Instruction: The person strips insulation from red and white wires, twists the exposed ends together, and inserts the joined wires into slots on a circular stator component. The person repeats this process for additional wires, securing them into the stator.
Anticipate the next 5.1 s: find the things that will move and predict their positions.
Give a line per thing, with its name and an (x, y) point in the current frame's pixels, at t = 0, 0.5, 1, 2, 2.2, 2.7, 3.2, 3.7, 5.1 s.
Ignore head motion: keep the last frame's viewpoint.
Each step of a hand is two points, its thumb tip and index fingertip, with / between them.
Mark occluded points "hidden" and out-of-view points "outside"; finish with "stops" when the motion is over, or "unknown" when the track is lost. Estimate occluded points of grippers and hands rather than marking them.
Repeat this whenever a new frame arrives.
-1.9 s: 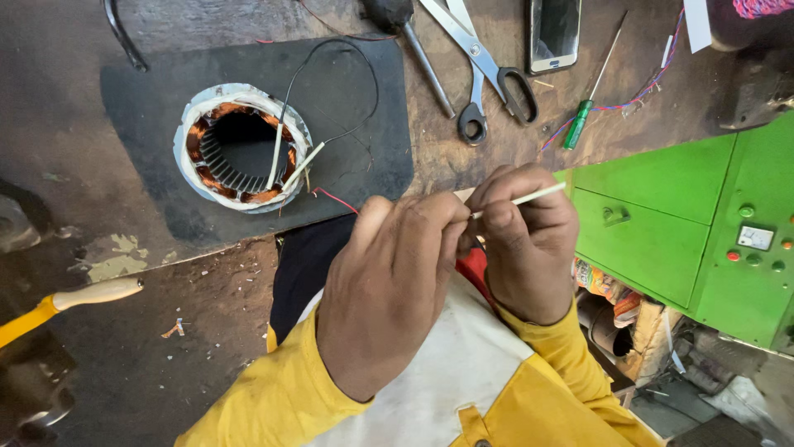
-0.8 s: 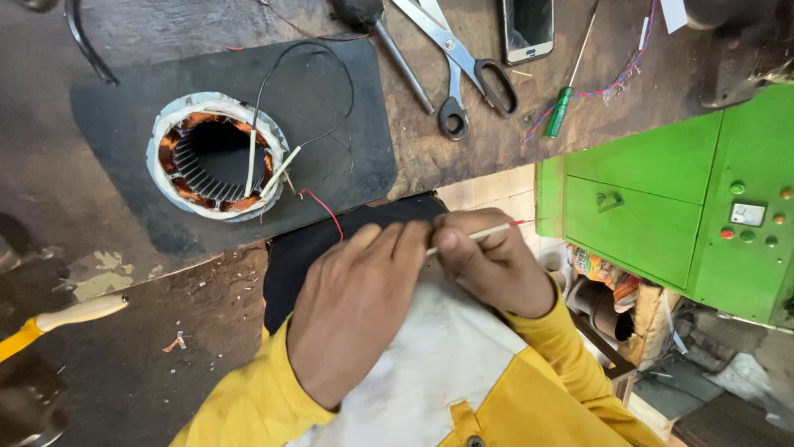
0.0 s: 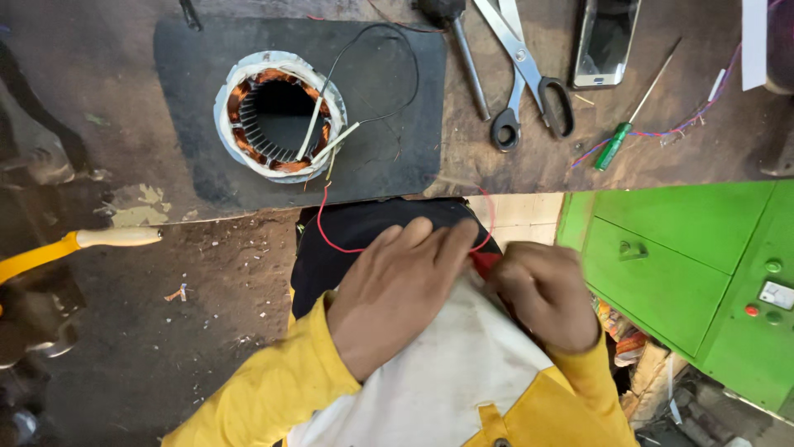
white insulation sleeve: hidden hidden hidden (404, 171) (401, 172) (380, 166) (394, 162) (379, 162) hidden
red wire: (354, 251) (469, 206) (447, 147) (380, 165) (379, 167) (374, 165) (380, 163) (370, 158) (372, 156)
thin white-sleeved lead wire: (331, 165) (331, 165) (331, 165) (353, 154) (352, 155) (349, 158) hidden hidden (344, 158)
left hand: (449, 268)/(463, 234) (406, 215)/(417, 194) (360, 240)/(369, 212) (367, 171)/(366, 152) (366, 175)/(368, 156) (367, 174)/(364, 149) (363, 168)/(360, 157) (360, 167)/(353, 158) (358, 167)/(355, 146)
right hand: (497, 259)/(493, 279) (541, 219)/(544, 204) (379, 217)/(365, 178) (390, 177)/(390, 162) (389, 181)/(392, 165) (383, 175)/(384, 158) (398, 171)/(400, 155) (383, 170)/(389, 158) (379, 171)/(378, 147)

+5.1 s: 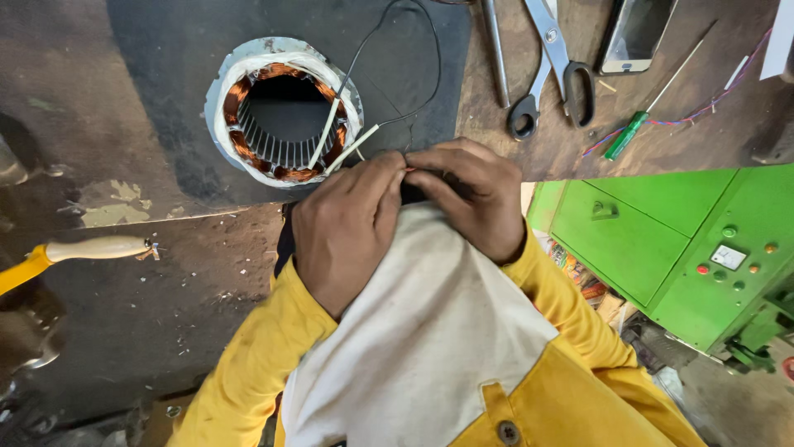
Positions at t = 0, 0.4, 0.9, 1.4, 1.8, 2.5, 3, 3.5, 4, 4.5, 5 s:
white insulation sleeve: hidden (422, 169) (418, 173) (414, 177) (409, 176) (415, 174) (406, 171) (395, 174) (389, 181) (382, 181) (354, 195)
left hand: (395, 182)/(394, 160) (391, 181)/(387, 152) (396, 188)/(399, 168) (396, 184)/(394, 165) (394, 180)/(391, 168) (384, 182)/(386, 167) (385, 185)/(380, 161) (382, 188)/(378, 159) (362, 194)/(362, 171) (363, 198)/(360, 180) (343, 202)/(326, 198)
right hand: (412, 183)/(415, 158) (408, 173)/(412, 162) (416, 183)/(417, 176) (418, 186)/(421, 167) (412, 185)/(411, 163) (411, 187)/(412, 159) (419, 183)/(422, 161) (407, 184)/(409, 161) (401, 189)/(402, 165) (396, 185)/(397, 168) (369, 197)/(357, 184)

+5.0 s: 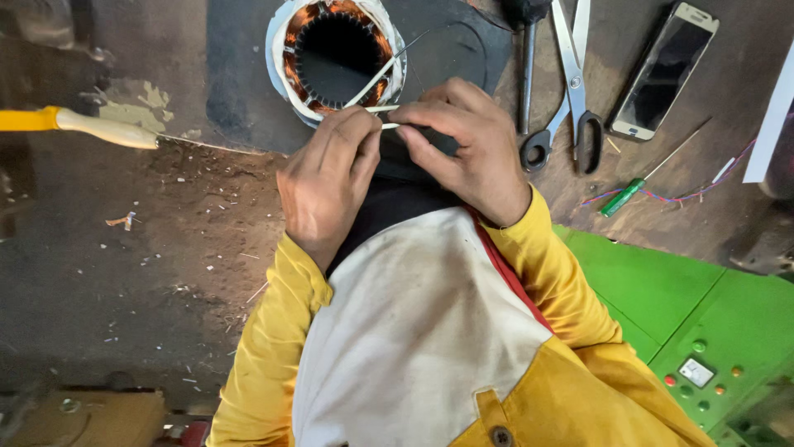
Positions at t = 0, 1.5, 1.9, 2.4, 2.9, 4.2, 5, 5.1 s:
white insulation sleeve: (391, 125) (413, 119) (410, 122) (426, 152) (457, 168) hidden hidden hidden
red wire: hidden hidden hidden (460, 169) (468, 185) (425, 160) (409, 162) (411, 163)
thin white-sleeved lead wire: hidden hidden hidden hidden (420, 110) (402, 110) (402, 135) (405, 136)
left hand: (377, 132)/(368, 114) (380, 126)/(373, 114) (380, 125)/(371, 112) (393, 139)/(392, 124) (433, 165)/(454, 137) (401, 174)/(420, 138) (398, 168)/(391, 152) (395, 170)/(390, 159)
right hand: (402, 135)/(399, 114) (402, 130)/(402, 114) (409, 132)/(408, 116) (420, 160)/(423, 141) (472, 197)/(478, 190) (428, 172)/(432, 155) (419, 175)/(420, 155) (421, 176)/(422, 159)

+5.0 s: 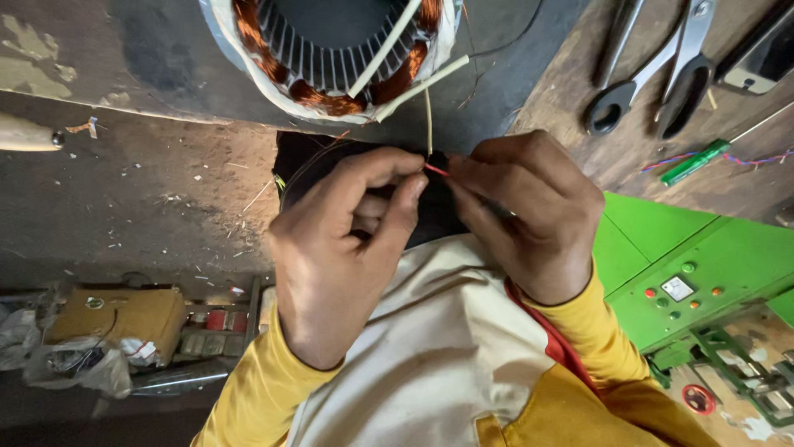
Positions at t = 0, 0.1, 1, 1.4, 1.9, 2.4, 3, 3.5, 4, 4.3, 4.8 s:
red wire: (437, 170) (439, 169) (444, 173) (448, 164) (477, 155) (457, 152) (471, 149) (492, 158) (514, 167) (528, 172) (538, 166)
thin white-sleeved lead wire: (429, 122) (434, 121) (432, 128) (440, 127) (459, 116) (459, 117) (469, 113) (489, 107) hidden hidden hidden
left hand: (416, 183)/(408, 153) (412, 183)/(404, 161) (429, 179)/(421, 164) (439, 177)/(430, 134) (442, 167)/(437, 160) (439, 179)/(433, 148) (472, 159)/(474, 127) (469, 155)/(473, 131) (483, 180)/(524, 147) (514, 192)/(542, 164) (489, 173)/(490, 159)
right hand: (450, 183)/(457, 159) (453, 185)/(459, 164) (448, 180)/(458, 159) (454, 168)/(471, 155) (453, 156)/(475, 139) (456, 161)/(478, 144) (462, 153)/(489, 136) (473, 133)/(503, 128) (503, 167)/(520, 158) (513, 178)/(537, 155) (560, 190)/(584, 179)

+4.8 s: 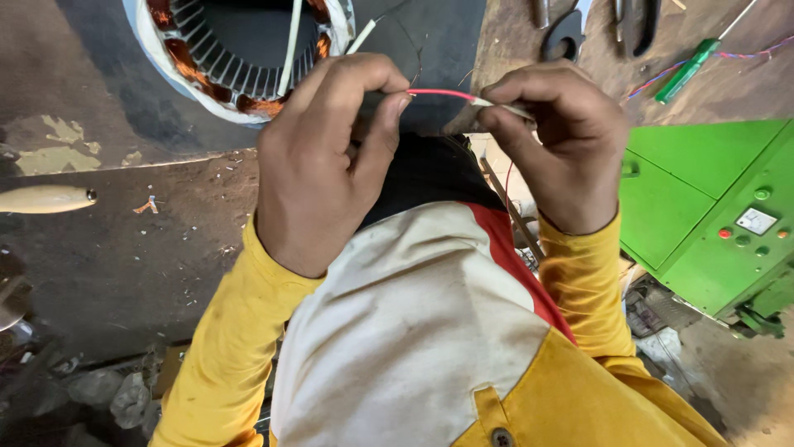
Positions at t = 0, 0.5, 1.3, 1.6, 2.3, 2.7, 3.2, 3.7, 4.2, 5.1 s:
white insulation sleeve: (499, 107) (435, 103) (428, 96) (443, 97) (448, 88) (448, 91) (448, 102) (423, 94) (443, 98) (425, 122)
red wire: (442, 92) hidden hidden hidden (407, 85) (411, 90) (406, 91) (493, 86) (580, 80) hidden
thin white-sleeved lead wire: hidden hidden hidden hidden hidden hidden hidden hidden (372, 72) (360, 103)
left hand: (390, 107)/(382, 93) (392, 99)/(382, 90) (400, 98)/(390, 84) (400, 100)/(385, 85) (395, 87)/(384, 82) (398, 92)/(388, 84) (396, 117)/(391, 65) (393, 100)/(387, 81) (406, 133)/(400, 97) (398, 123)/(405, 108)
right hand: (487, 112)/(499, 92) (423, 111)/(438, 95) (429, 102)/(430, 85) (426, 107)/(433, 83) (410, 97)/(428, 80) (417, 97)/(424, 79) (424, 107)/(438, 86) (432, 109)/(443, 87) (453, 114)/(465, 79) (442, 136)/(438, 119)

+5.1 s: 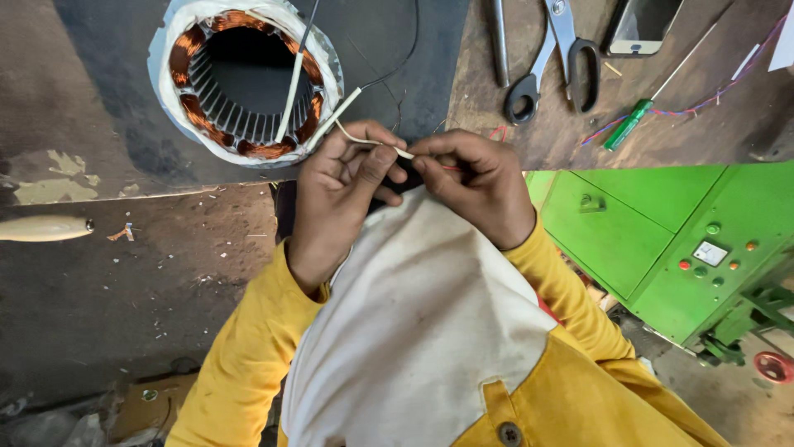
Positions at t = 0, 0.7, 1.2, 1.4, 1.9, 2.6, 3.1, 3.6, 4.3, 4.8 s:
white insulation sleeve: (407, 154) (398, 149) (403, 143) (392, 141) (386, 138) (398, 168) (401, 166) (404, 162) (399, 166) (395, 165)
thin white-sleeved lead wire: (354, 138) (344, 132) (342, 136) (338, 132) (332, 132) (349, 132) (350, 119) (355, 118) (350, 120) (347, 118)
left hand: (385, 154)/(391, 142) (388, 149)/(404, 126) (374, 148)/(389, 137) (371, 150)/(376, 130) (360, 159)/(353, 136) (375, 173)/(373, 141) (380, 158)/(386, 145) (379, 152)/(393, 135) (380, 147)/(399, 132) (375, 142)/(393, 140)
right hand: (422, 166)/(418, 152) (426, 170)/(422, 156) (415, 151)/(416, 134) (409, 150)/(410, 132) (382, 148)/(381, 124) (432, 181)/(425, 167) (418, 190)/(413, 170) (420, 189)/(417, 168) (416, 189)/(411, 173) (415, 184)/(413, 178)

